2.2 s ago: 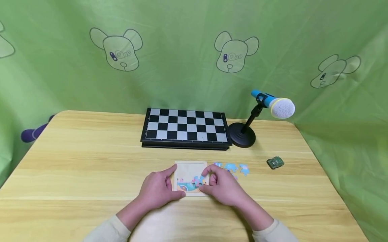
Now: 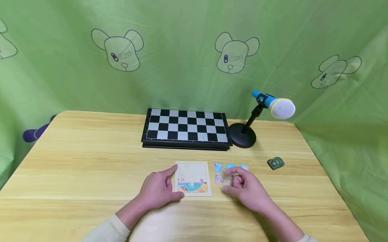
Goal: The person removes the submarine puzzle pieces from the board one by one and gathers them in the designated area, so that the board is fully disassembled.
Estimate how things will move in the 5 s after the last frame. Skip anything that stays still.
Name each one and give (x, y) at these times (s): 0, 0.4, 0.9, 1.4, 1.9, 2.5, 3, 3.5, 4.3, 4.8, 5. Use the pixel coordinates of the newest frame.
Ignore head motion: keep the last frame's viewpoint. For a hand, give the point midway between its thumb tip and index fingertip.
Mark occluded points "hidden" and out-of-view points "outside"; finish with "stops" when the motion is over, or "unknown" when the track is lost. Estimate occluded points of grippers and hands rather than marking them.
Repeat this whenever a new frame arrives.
teal and orange corner puzzle piece: (182, 186) (182, 186) (182, 186) (182, 186) (183, 184) (182, 184) (187, 183) (209, 191) (220, 198) stops
right hand: (233, 180) (208, 178) (196, 181) (193, 183) (194, 184) (193, 184) (198, 183) (219, 190) (230, 199) (226, 192) (218, 187)

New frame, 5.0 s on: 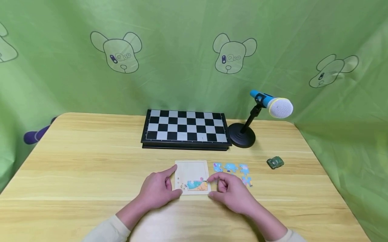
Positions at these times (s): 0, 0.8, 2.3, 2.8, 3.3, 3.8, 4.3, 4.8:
teal edge puzzle piece: (193, 185) (193, 185) (191, 186) (195, 185) (212, 188) (230, 193) (235, 196) (235, 196)
right hand: (217, 187) (205, 185) (203, 186) (206, 186) (224, 188) (241, 193) (246, 196) (247, 196)

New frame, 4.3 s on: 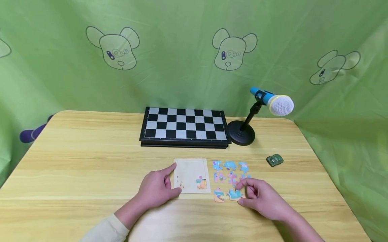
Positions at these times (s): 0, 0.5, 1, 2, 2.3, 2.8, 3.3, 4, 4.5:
orange corner puzzle piece: (202, 184) (202, 184) (202, 184) (199, 181) (199, 181) (208, 181) (226, 180) (248, 192) (251, 197)
right hand: (246, 194) (246, 194) (233, 186) (210, 180) (210, 180) (217, 181) (236, 181) (259, 190) (262, 195)

